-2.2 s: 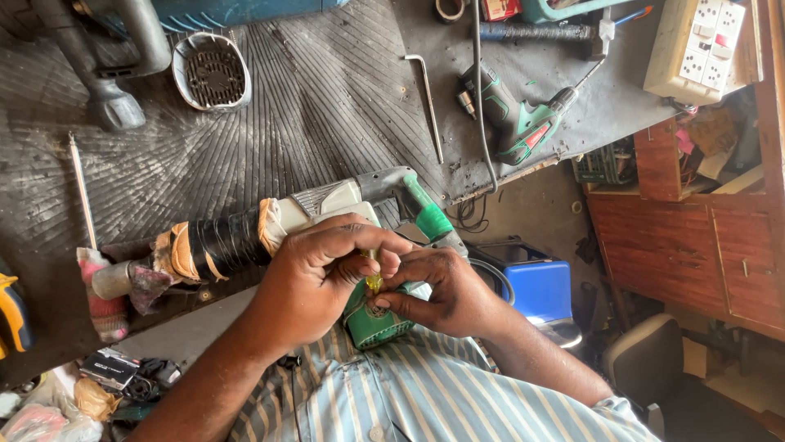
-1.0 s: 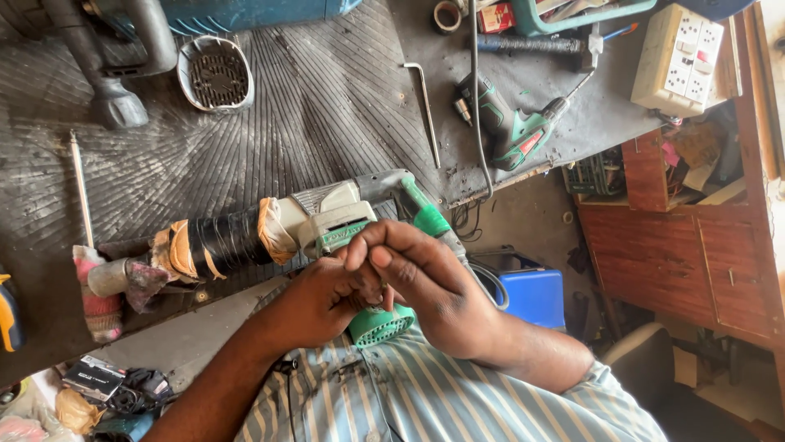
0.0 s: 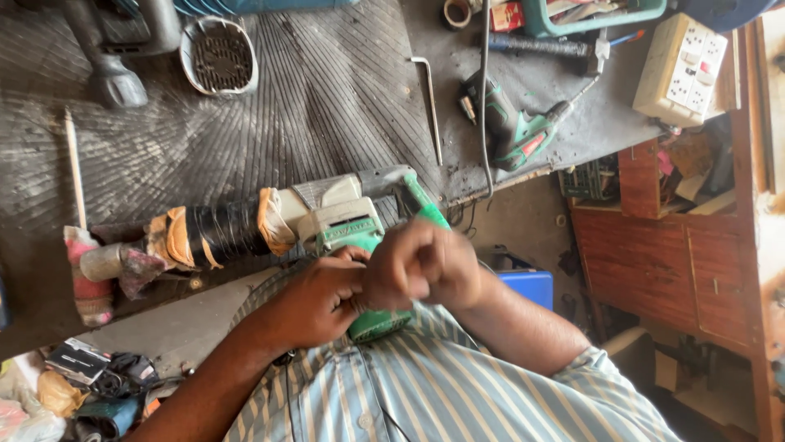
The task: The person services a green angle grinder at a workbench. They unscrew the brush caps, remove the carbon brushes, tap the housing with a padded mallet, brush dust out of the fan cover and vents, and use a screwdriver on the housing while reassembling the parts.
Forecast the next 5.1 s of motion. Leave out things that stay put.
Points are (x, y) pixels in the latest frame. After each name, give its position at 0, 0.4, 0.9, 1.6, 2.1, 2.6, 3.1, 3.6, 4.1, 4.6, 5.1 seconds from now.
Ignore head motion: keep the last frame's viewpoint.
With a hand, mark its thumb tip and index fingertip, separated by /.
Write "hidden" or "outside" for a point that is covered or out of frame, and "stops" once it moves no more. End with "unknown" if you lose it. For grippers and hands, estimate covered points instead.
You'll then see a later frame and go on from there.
small yellow screwdriver: hidden hidden hidden (373, 246) (371, 262) (369, 256) (374, 243) (373, 251) (418, 231) (412, 257) (440, 253)
left hand: (379, 305)/(393, 299) (375, 304)/(386, 297) (372, 293)/(380, 290) (372, 291)/(380, 277) (374, 287)/(384, 275) (377, 284)/(379, 278) (377, 283)/(374, 286) (369, 307)/(377, 284) (347, 267)/(355, 255) (366, 312)/(384, 296) (350, 292)/(386, 296)
right hand: (402, 265)/(410, 289) (352, 264)/(365, 264) (375, 239)/(372, 234) (369, 252)/(361, 219) (362, 248)/(363, 222) (364, 249)/(369, 218) (357, 259)/(354, 219) (366, 247)/(356, 206) (443, 219)/(436, 187) (436, 255)/(433, 228) (470, 246)/(470, 219)

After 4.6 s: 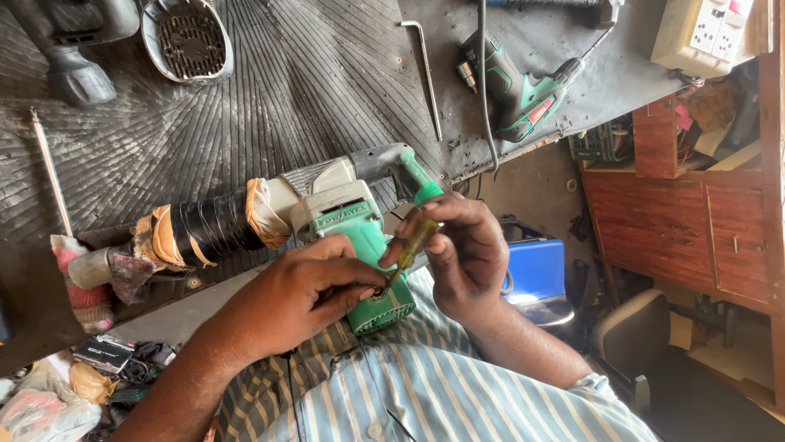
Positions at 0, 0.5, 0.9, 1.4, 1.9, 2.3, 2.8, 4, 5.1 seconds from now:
green and grey power tool with taped barrel: (314, 209) (316, 205) (317, 202) (320, 200) (320, 203) (318, 196) (318, 199) (323, 204) (297, 142)
small yellow screwdriver: (412, 246) (443, 238) (441, 240) (437, 234) (437, 233) (437, 231) (436, 229) (425, 163) hidden
left hand: (369, 302)/(386, 284) (351, 283)/(389, 284) (360, 307)/(388, 284) (353, 309)/(366, 288) (353, 313)/(370, 291) (350, 309)/(359, 287) (361, 305)/(368, 288) (330, 247)/(342, 187) (332, 84)/(279, 91)
right hand: (438, 243)/(433, 213) (474, 229)/(473, 200) (473, 233)/(473, 205) (468, 224)/(468, 195) (465, 226)/(464, 197) (463, 224)/(462, 194) (462, 220)/(458, 191) (459, 164)/(480, 132) (404, 72)/(411, 129)

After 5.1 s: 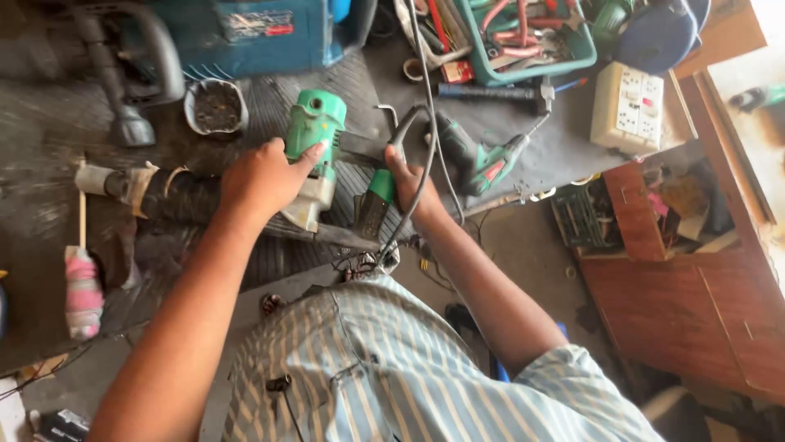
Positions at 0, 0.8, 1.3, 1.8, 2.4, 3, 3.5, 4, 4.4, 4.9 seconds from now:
green and grey power tool with taped barrel: (294, 196) (293, 241) (286, 243) (286, 235) (283, 213) (249, 204) (285, 234) (306, 268) (302, 225) (281, 236)
small yellow screwdriver: hidden hidden hidden hidden hidden (223, 122) (200, 116) stops
left hand: (324, 146)/(284, 156) (312, 310)/(308, 232) (312, 357)/(312, 274) (341, 282)/(317, 202) (314, 210)/(325, 201) (236, 134)/(220, 116) (256, 214)/(250, 190) (233, 286)/(237, 219) (237, 253)/(217, 193) (223, 252)/(194, 207)
right hand: (382, 141)/(392, 188) (391, 257)/(392, 225) (382, 277)/(392, 232) (395, 251)/(387, 210) (482, 178)/(479, 160) (391, 170)/(422, 130) (478, 222)/(427, 237) (387, 253)/(388, 257) (372, 208)/(371, 197) (358, 197)/(346, 204)

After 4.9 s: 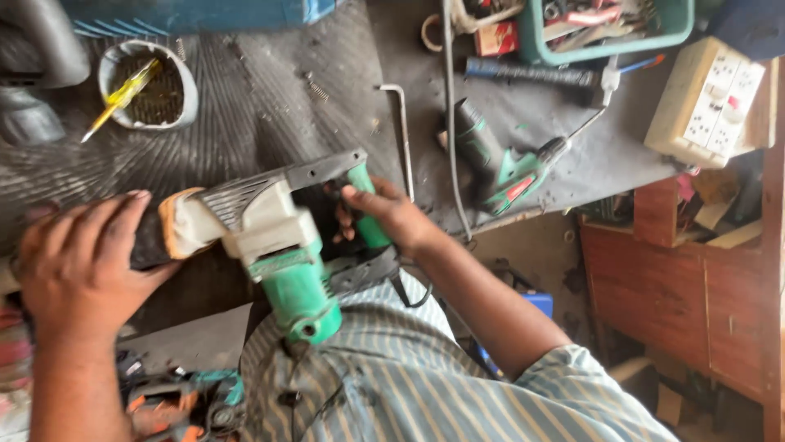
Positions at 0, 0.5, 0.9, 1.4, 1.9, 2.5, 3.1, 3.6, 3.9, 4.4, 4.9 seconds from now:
green and grey power tool with taped barrel: (255, 223) (252, 230) (272, 220) (294, 196) (250, 200) (226, 199) (227, 227) (236, 225) (239, 222) (237, 216) (226, 223)
long screwdriver with pink padded handle: (12, 344) (12, 344) (12, 344) outside outside hidden (232, 168) (150, 211) (162, 203) (141, 286) (192, 167)
left hand: (183, 246)/(138, 199) (181, 244)/(137, 199) (191, 257)/(167, 240) (37, 310)/outside outside (165, 165)/(46, 101) (288, 128)/(283, 65) (298, 144)/(297, 127) (305, 146)/(305, 133) (310, 147)/(309, 125) (314, 129)/(311, 120)
right hand: (348, 190)/(334, 191) (345, 193)/(339, 196) (367, 191)/(365, 195) (384, 183)/(383, 177) (336, 180)/(342, 168) (308, 175)/(316, 150) (349, 148)/(404, 29) (234, 119)/(221, 124) (216, 32)/(255, 131) outside/(206, 160) outside/(304, 57)

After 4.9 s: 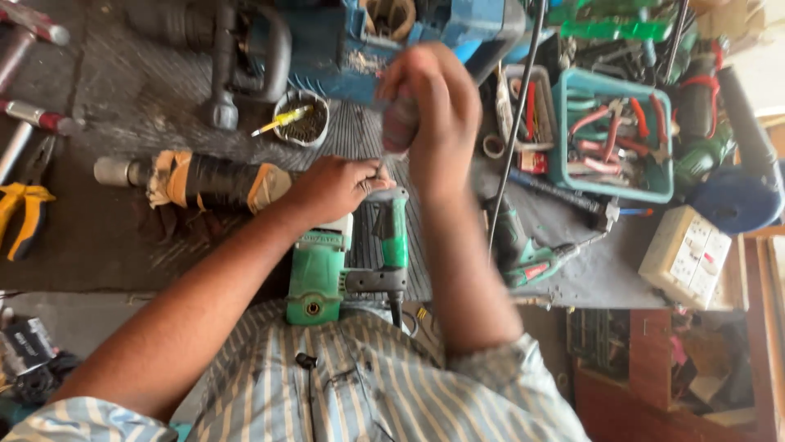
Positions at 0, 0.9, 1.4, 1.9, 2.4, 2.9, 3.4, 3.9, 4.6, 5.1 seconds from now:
long screwdriver with pink padded handle: (395, 133) (397, 151) (393, 147) (403, 149) (404, 152) (406, 156) (407, 159) (392, 148) (401, 170) (403, 154)
left hand: (392, 180)/(391, 175) (390, 186)/(386, 181) (386, 193)/(393, 184) (392, 189)/(392, 179) (383, 183)/(377, 183) (375, 187)/(382, 172) (388, 200)/(378, 184) (387, 187)/(380, 187) (378, 196)/(374, 185) (385, 193)/(379, 185)
right hand: (434, 80)/(425, 122) (451, 78)/(430, 76) (399, 119)/(383, 106) (404, 108)/(383, 146) (412, 63)/(400, 66) (453, 66)/(417, 74) (428, 99)/(394, 138) (395, 79)/(386, 118) (428, 83)/(384, 127) (439, 106)/(413, 111)

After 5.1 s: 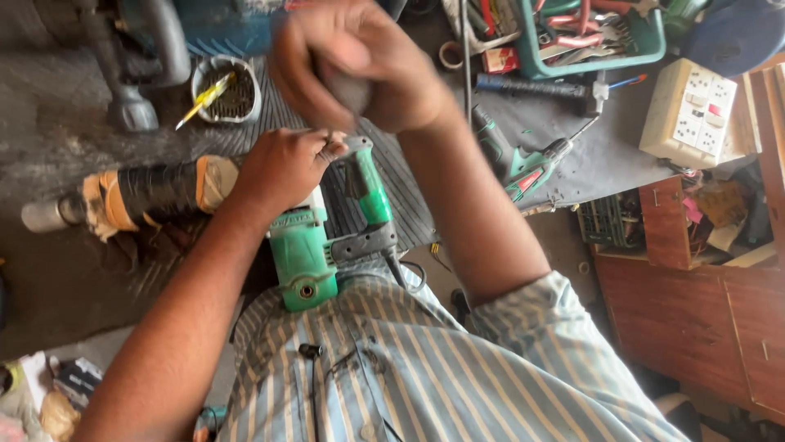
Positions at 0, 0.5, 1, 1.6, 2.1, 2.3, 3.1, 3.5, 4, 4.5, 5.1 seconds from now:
green and grey power tool with taped barrel: (285, 209) (284, 208) (285, 210) (294, 223) stops
long screwdriver with pink padded handle: (348, 98) (343, 83) (337, 66) (340, 91) (357, 100) (359, 99) (368, 92) (377, 95) (380, 88) (346, 74) hidden
left hand: (349, 147)/(342, 139) (344, 147)/(333, 138) (338, 155)/(334, 135) (350, 97)/(364, 47) (377, 90)/(392, 65) (386, 28)/outside (362, 104)/(391, 53) (402, 114)/(407, 52) (373, 115)/(399, 56) (404, 108)/(353, 34) (404, 107)/(426, 38)
right hand: (365, 27)/(340, 44) outside outside/(288, 74) (322, 142)/(335, 79) (293, 116)/(269, 76) (267, 128)/(316, 53) (323, 139)/(318, 78) (314, 145)/(299, 54) (313, 140)/(297, 79) (305, 110)/(326, 53) (308, 120)/(323, 43)

